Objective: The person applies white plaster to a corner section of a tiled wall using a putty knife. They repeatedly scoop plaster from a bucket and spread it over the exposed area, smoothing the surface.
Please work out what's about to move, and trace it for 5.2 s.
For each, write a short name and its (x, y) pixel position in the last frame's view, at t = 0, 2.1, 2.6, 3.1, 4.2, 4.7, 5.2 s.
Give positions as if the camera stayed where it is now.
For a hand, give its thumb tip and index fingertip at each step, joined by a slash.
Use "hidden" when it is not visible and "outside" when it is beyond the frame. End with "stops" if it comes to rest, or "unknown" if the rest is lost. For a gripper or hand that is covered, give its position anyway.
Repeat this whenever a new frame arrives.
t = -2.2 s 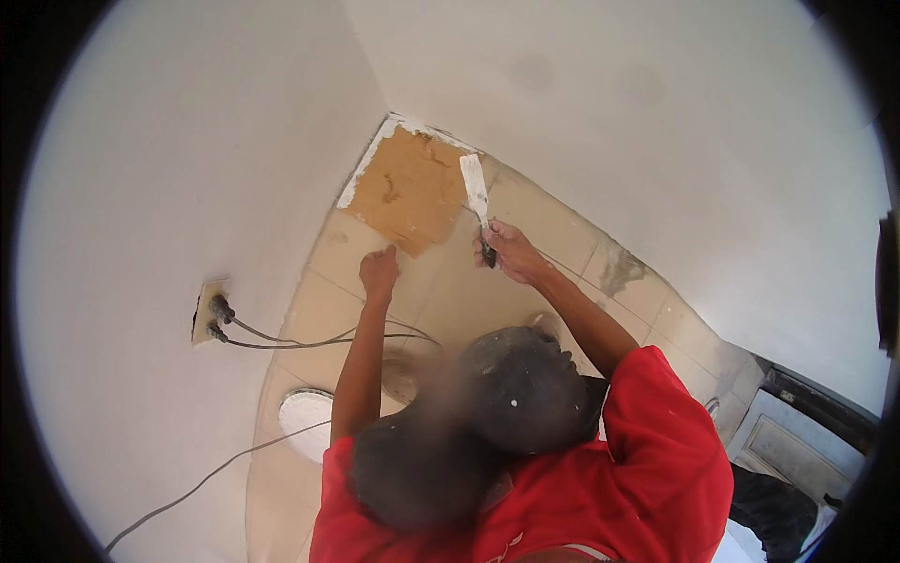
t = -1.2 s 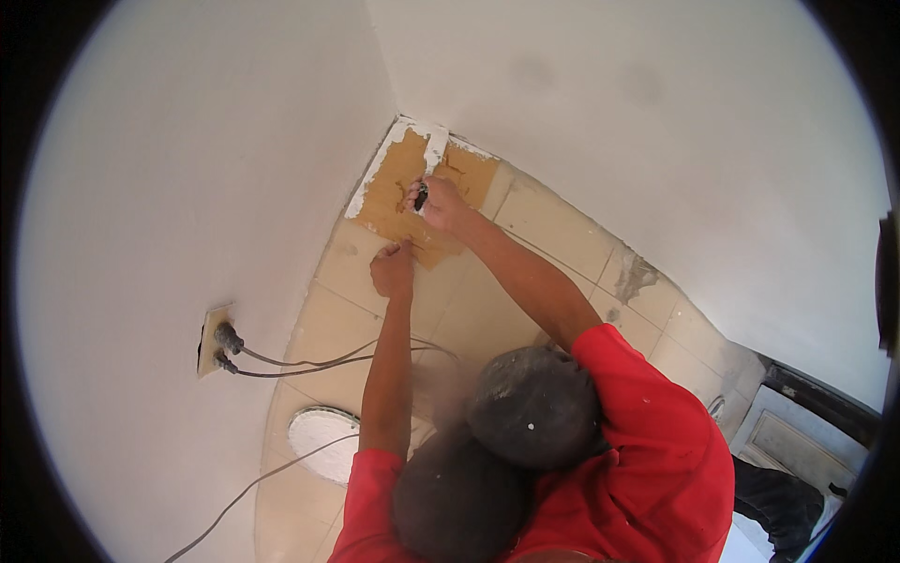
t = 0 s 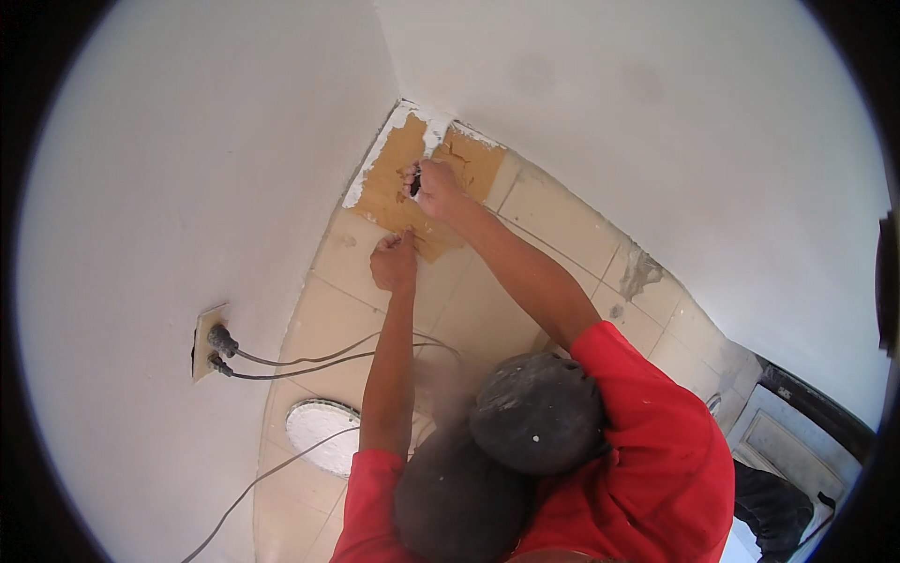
paint brush with dark handle: (427, 155) (457, 175) (431, 167) (440, 158) (428, 161) (440, 158) (454, 173)
right hand: (418, 163)/(417, 164) (443, 185)/(444, 188) (419, 179)/(418, 181) (428, 166)/(426, 170) (420, 175)/(417, 177) (427, 166)/(428, 168) (443, 184)/(441, 187)

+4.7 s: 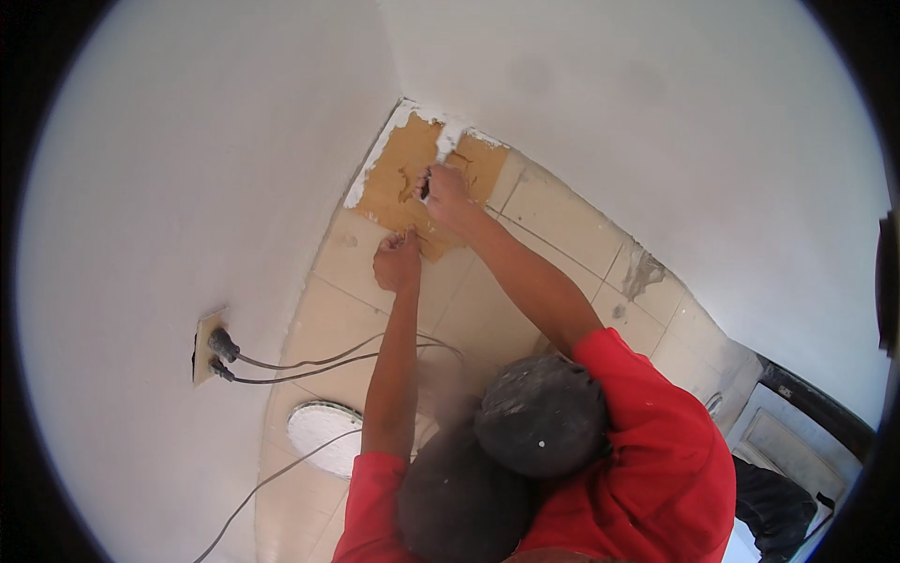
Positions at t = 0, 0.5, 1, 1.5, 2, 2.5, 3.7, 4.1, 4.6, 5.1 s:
paint brush with dark handle: (440, 158) (455, 173) (445, 168) (426, 159) (435, 157) (439, 155) (480, 177) (459, 164) (459, 173) (440, 213)
right hand: (427, 165)/(428, 168) (444, 184)/(442, 187) (434, 181)/(433, 184) (417, 169)/(417, 174) (423, 167)/(421, 171) (427, 159)/(425, 165) (465, 182)/(464, 185) (443, 168)/(442, 172) (442, 184)/(442, 186) (438, 234)/(433, 243)

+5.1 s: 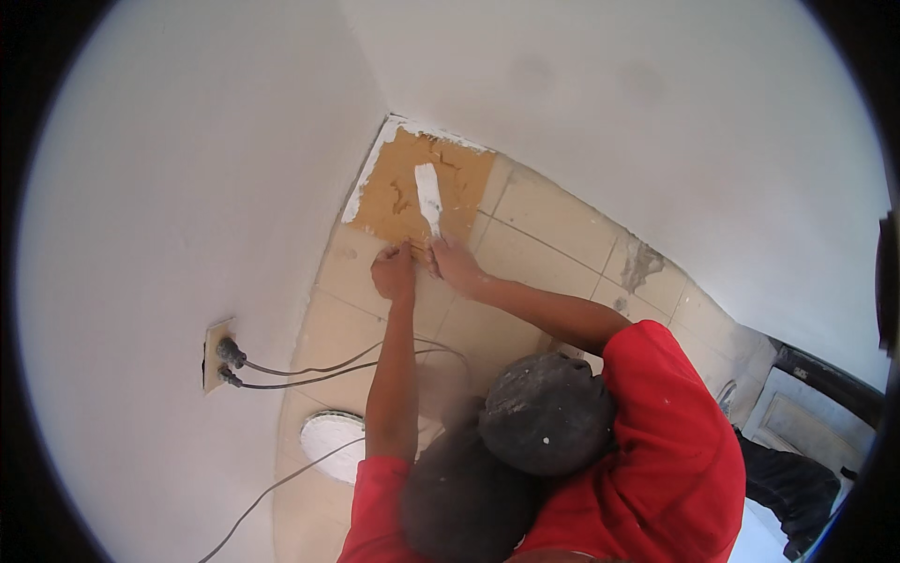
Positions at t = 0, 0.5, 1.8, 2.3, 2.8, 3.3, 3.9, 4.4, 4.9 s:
paint brush with dark handle: (433, 220) (478, 238) (484, 267) (491, 251) (489, 126) (294, 541) (306, 514) (330, 473) (332, 476)
paint-edged brown cardboard sheet: (415, 189) (425, 204) (478, 207) (476, 209) (479, 216) stops
left hand: (407, 243)/(397, 251) (411, 256)/(407, 268) (464, 267)/(452, 266) (469, 266)/(453, 274) (418, 376)/(429, 359) (406, 461)/(416, 450) (411, 455)/(413, 461) (414, 445)/(414, 462) (411, 445)/(412, 461)
right hand: (432, 240)/(429, 249) (480, 261)/(477, 274) (488, 293)/(482, 303) (497, 277)/(490, 288) (500, 145)/(476, 142) (275, 511)/(260, 527) (316, 512)/(315, 511) (323, 467)/(321, 463) (328, 471)/(326, 469)

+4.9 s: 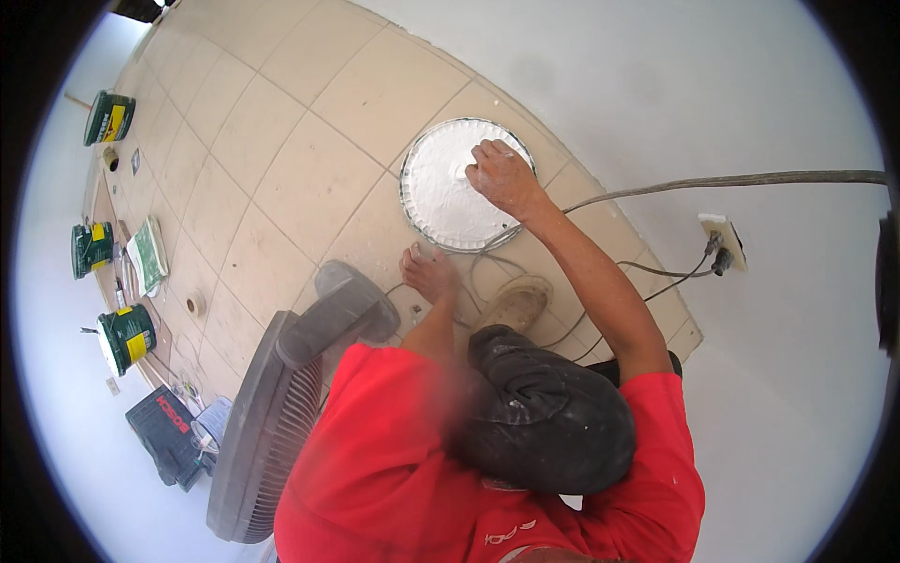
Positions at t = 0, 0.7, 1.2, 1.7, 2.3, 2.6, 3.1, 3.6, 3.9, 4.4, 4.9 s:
paint brush with dark handle: (470, 172) (499, 195) (522, 209) (717, 349) (613, 437) (610, 440) (615, 423) (615, 396) (632, 385) (637, 380) (648, 371)
left hand: (437, 250)/(412, 244) (435, 248)/(410, 243) (434, 247)/(410, 244) (429, 232)/(406, 229) (515, 291)/(500, 289) (620, 364)/(603, 357) (599, 348)/(589, 330) (594, 355)/(588, 348) stops
right hand: (481, 172)/(486, 172) (534, 202)/(539, 202) (550, 217)/(557, 252) (732, 365)/(702, 377) (605, 452)/(591, 439) (597, 447)/(590, 437) (604, 427)/(600, 419) (609, 392)/(607, 389) (627, 379)/(625, 378) (637, 373)/(637, 372) (647, 364)/(647, 363)

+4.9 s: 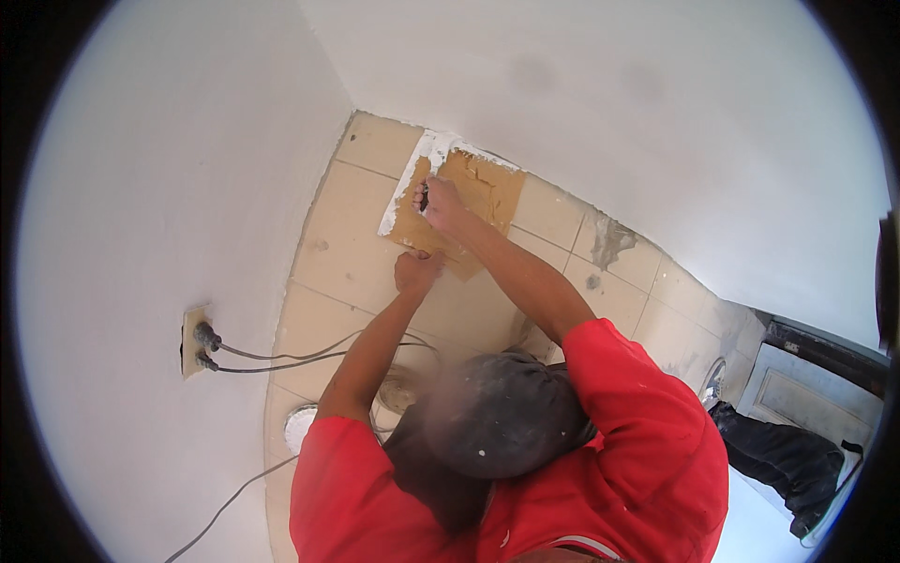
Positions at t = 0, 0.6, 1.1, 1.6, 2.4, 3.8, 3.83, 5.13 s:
paint brush with dark handle: (433, 172) (449, 192) (439, 172) (433, 177) (456, 192) (470, 192) (467, 194) (502, 200)
right hand: (426, 179)/(423, 182) (444, 200)/(440, 210) (427, 179)/(424, 185) (424, 186)/(422, 191) (446, 199)/(444, 203) (462, 201)/(456, 208) (460, 203)/(454, 210) (490, 208)/(484, 214)

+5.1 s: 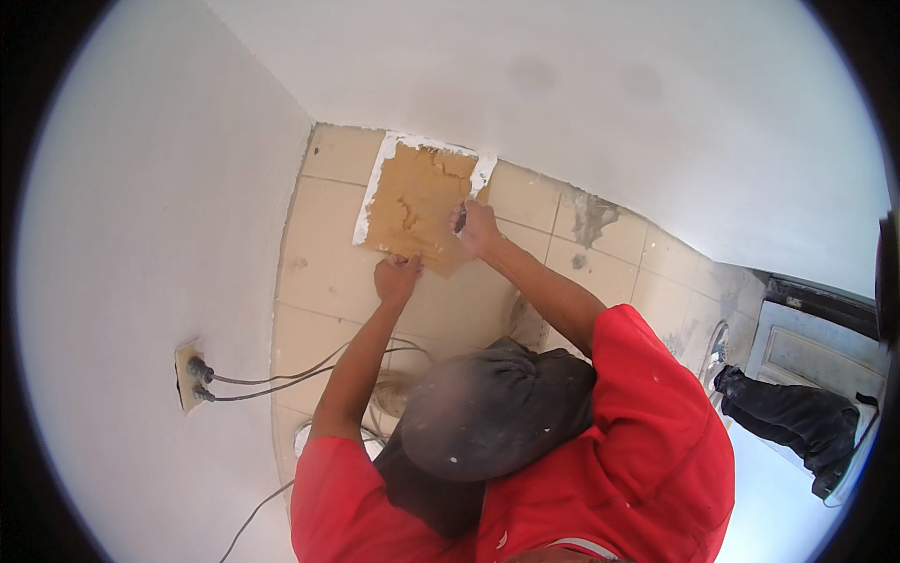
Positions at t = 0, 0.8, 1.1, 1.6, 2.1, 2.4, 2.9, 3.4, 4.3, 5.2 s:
paint brush with dark handle: (474, 191) (470, 193) (456, 200) (452, 198) (453, 187) (448, 187) (474, 197) (474, 204) (485, 193) (531, 208)
right hand: (464, 201)/(458, 208) (458, 202)/(455, 206) (447, 205)/(444, 212) (445, 208)/(442, 216) (444, 198)/(440, 207) (441, 197)/(436, 205) (464, 203)/(461, 210) (467, 215)/(463, 222) (475, 198)/(473, 204) (520, 212)/(516, 215)

